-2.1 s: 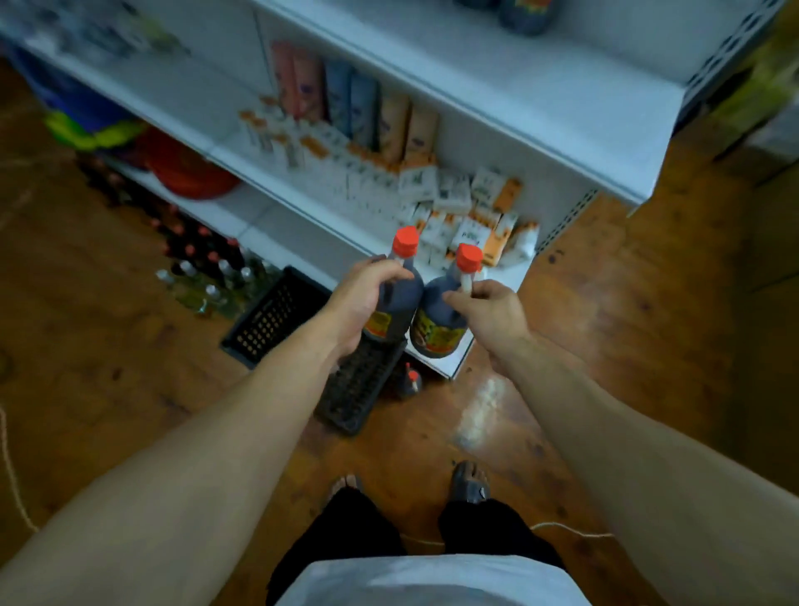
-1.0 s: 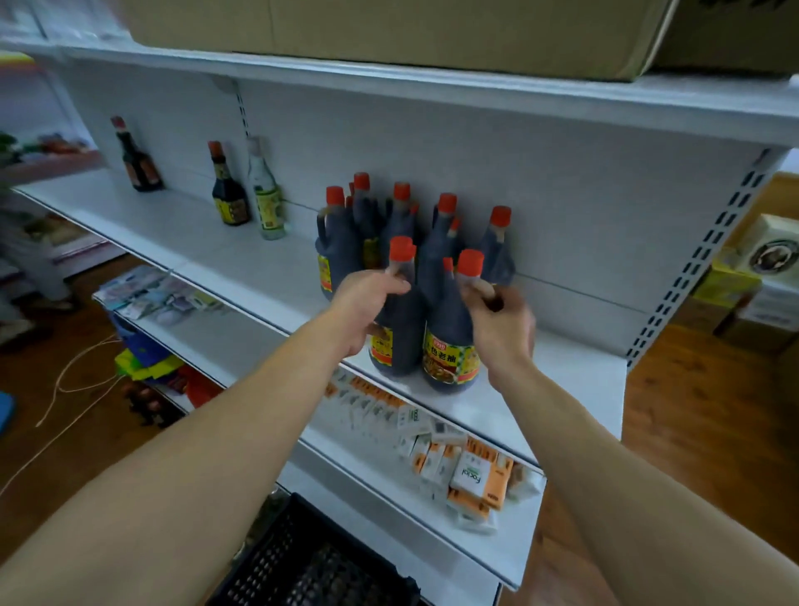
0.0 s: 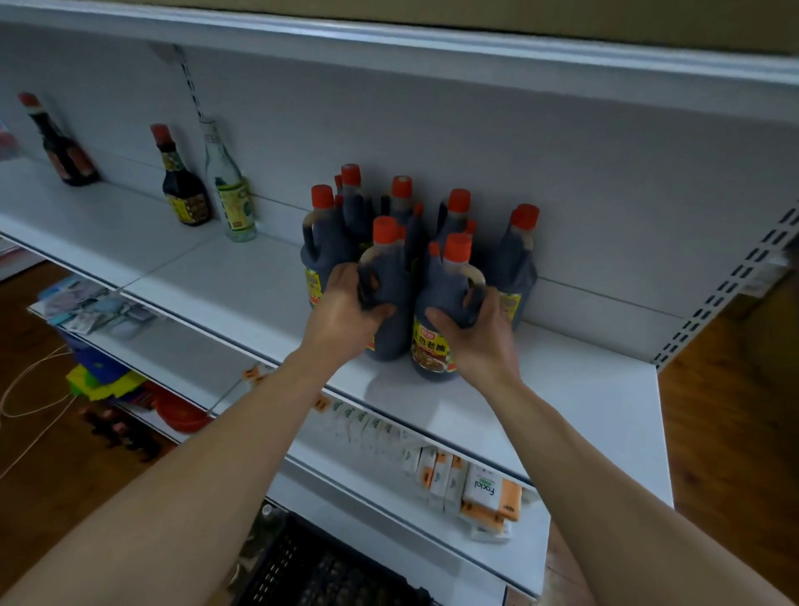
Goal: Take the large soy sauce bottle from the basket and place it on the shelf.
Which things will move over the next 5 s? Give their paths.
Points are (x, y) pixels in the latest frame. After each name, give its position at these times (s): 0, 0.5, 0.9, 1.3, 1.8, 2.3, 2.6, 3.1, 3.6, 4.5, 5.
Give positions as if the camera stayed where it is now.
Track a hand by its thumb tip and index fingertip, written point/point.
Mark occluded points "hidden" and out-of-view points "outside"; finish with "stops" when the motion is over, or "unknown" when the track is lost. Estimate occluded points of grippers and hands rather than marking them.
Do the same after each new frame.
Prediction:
large soy sauce jug with red cap: (386, 294) (374, 279) stops
large soy sauce jug with red cap: (446, 312) (431, 294) (430, 289) (426, 286) (434, 291) stops
left hand: (388, 307)/(364, 289) (381, 291)/(355, 277) (385, 286)/(358, 275) (387, 288)/(360, 270) (393, 433)/(379, 433) outside outside outside outside outside outside
right hand: (430, 310)/(464, 307) (413, 290)/(448, 283) (413, 290)/(451, 285) (425, 292)/(459, 281) (424, 383)/(437, 375) (418, 588)/(422, 567) outside outside outside outside outside

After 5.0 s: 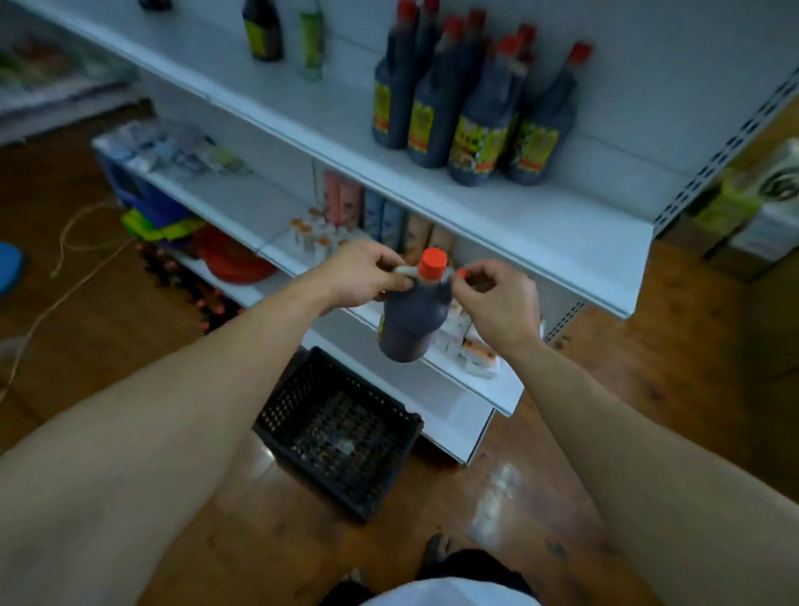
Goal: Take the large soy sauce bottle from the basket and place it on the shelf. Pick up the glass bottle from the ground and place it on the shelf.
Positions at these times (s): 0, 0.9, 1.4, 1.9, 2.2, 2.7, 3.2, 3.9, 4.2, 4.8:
large soy sauce jug with red cap and spout: (415, 310) (544, 145) (535, 131) (527, 123) (527, 125) (527, 129) (517, 142) stops
left hand: (410, 286)/(414, 286) (519, 123)/(522, 102) (430, 104)/(382, 61) (431, 115)/(382, 65) (431, 116)/(381, 68) (429, 115)/(382, 64) (366, 121)/(358, 120) (200, 259)/(196, 254) (169, 279)/(174, 278) (219, 356)/(223, 351)
right hand: (452, 276)/(455, 278) (521, 160)/(561, 142) (518, 143)/(570, 127) (510, 134)/(564, 126) (511, 135)/(568, 125) (511, 144)/(565, 143) (437, 131)/(463, 133) (223, 177)/(246, 172) (205, 218)/(226, 217) (250, 326)/(264, 326)

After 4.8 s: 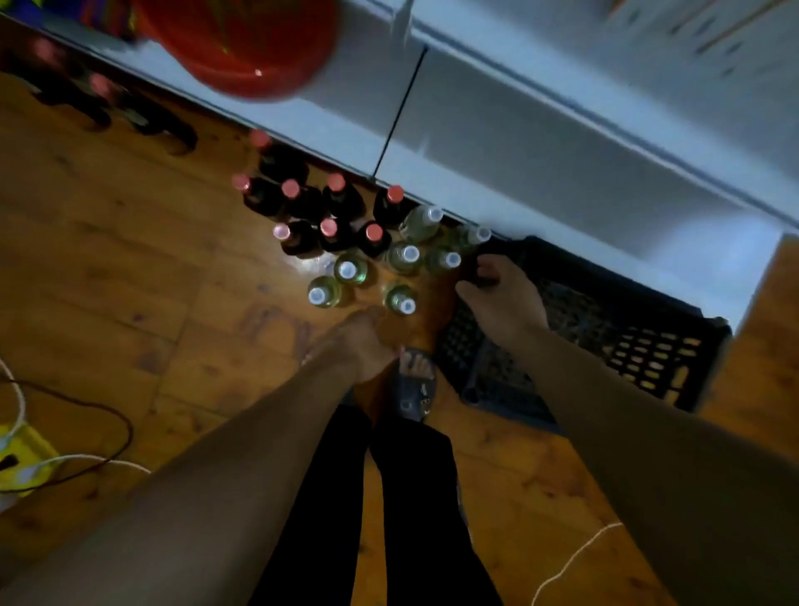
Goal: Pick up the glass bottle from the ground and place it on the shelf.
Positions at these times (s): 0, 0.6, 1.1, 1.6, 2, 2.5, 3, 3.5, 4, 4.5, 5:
clear glass bottle with yellow label: (401, 300) (403, 305) (396, 303) (379, 243) hidden hidden hidden hidden hidden hidden hidden
clear glass bottle with yellow label: (442, 260) (440, 258) (444, 277) (529, 255) hidden hidden hidden hidden hidden hidden hidden
left hand: (404, 342)/(385, 310) (409, 315)/(411, 291) (418, 315)/(417, 290) (458, 316)/(436, 245) unknown
right hand: (460, 275)/(474, 255) (431, 268)/(442, 248) (439, 279)/(446, 262) (573, 250)/(585, 205) unknown

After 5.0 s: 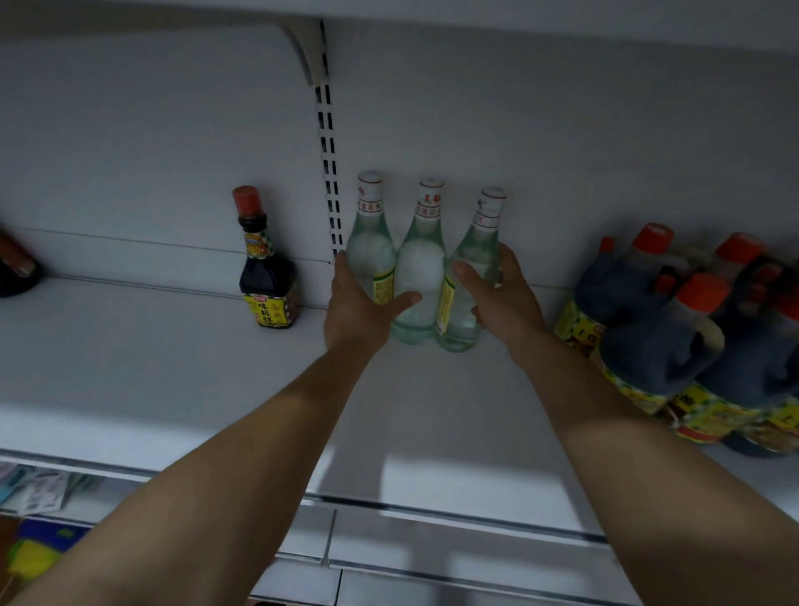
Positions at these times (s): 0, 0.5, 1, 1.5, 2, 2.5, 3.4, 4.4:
left hand: (419, 293)/(341, 249) (418, 294)/(337, 249) (391, 303)/(356, 290) (348, 452)/(337, 428) outside outside outside outside
right hand: (456, 261)/(479, 241) (453, 267)/(487, 250) (461, 278)/(503, 265) (394, 351)/(435, 334) (314, 569)/(350, 537) outside outside outside

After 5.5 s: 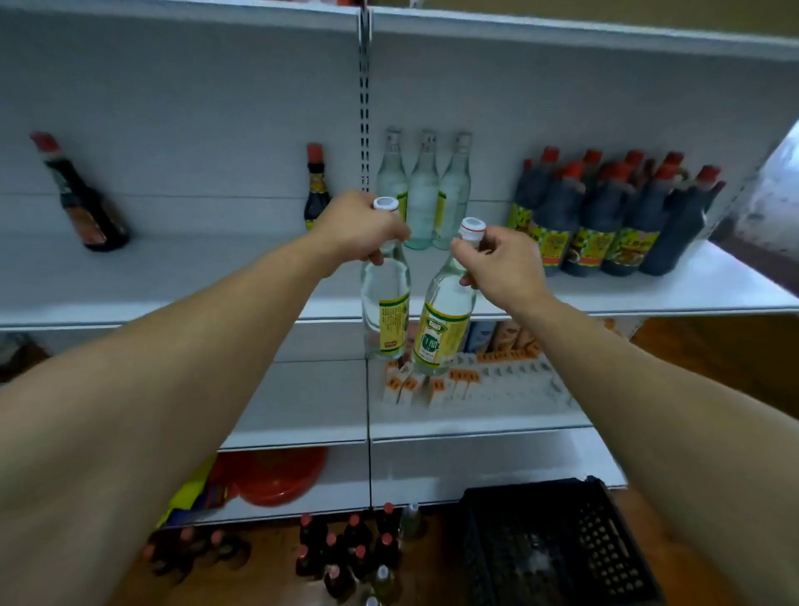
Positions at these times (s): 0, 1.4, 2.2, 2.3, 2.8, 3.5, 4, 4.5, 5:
clear glass bottle with yellow label: (386, 290) (411, 225) (394, 214) (392, 214) (388, 210) (386, 213) (389, 229) stops
clear glass bottle with yellow label: (447, 306) (483, 232) (479, 214) (479, 214) (476, 212) (477, 211) (486, 208) stops
left hand: (408, 234)/(386, 233) (432, 192)/(411, 186) (409, 185)/(397, 178) (408, 184)/(396, 177) (404, 180)/(390, 169) (404, 193)/(380, 202) (411, 259)/(389, 267) (387, 418)/(362, 412) (388, 537)/(363, 524)
right hand: (454, 240)/(459, 257) (481, 200)/(496, 187) (481, 189)/(489, 179) (481, 188)/(489, 178) (480, 187)/(494, 170) (483, 192)/(493, 192) (442, 205)/(454, 200) (387, 328)/(393, 319) (395, 450)/(400, 441)

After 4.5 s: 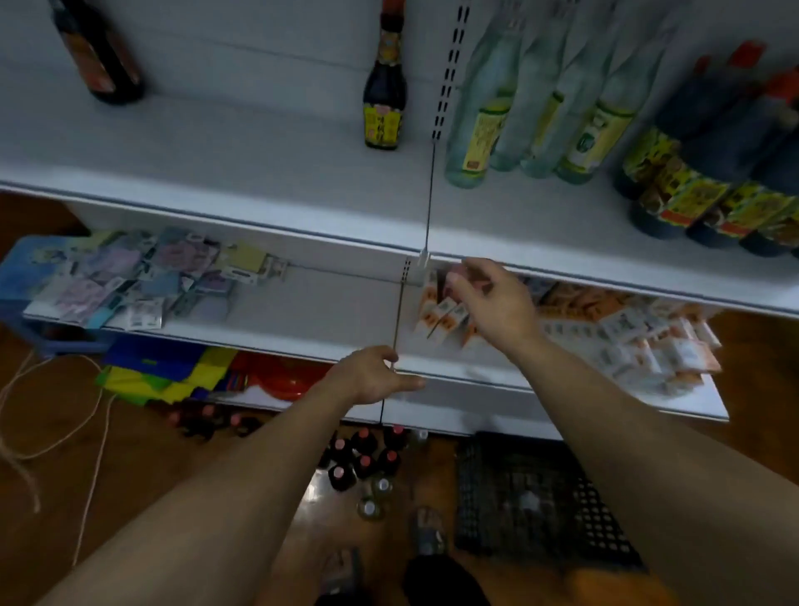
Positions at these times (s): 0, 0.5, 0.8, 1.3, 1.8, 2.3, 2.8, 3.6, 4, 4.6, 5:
clear glass bottle with yellow label: (382, 487) (382, 487) (382, 487) (383, 483) (387, 482) (397, 463) (389, 420) (495, 193) (552, 135) (551, 129) (548, 128)
clear glass bottle with yellow label: (419, 439) (419, 439) (419, 439) (414, 439) (414, 446) (425, 444) (442, 409) (612, 215) (618, 164) (607, 145) (603, 140)
left hand: (429, 379)/(398, 359) (398, 473)/(375, 452) (390, 493)/(371, 475) (386, 491)/(384, 476) (390, 486)/(390, 473) (402, 467)/(403, 456) (400, 396)/(403, 386) (549, 76)/(524, 64) (601, 48)/(574, 60) (581, 117)/(562, 42) (556, 149)/(497, 33)
right hand: (452, 274)/(460, 261) (421, 394)/(427, 384) (418, 433)/(426, 420) (413, 439)/(423, 426) (418, 445)/(418, 440) (432, 437)/(432, 429) (456, 381)/(461, 383) (692, 90)/(703, 131) (667, 69)/(663, 91) (618, 99)/(625, 99) (618, 96)/(609, 116)

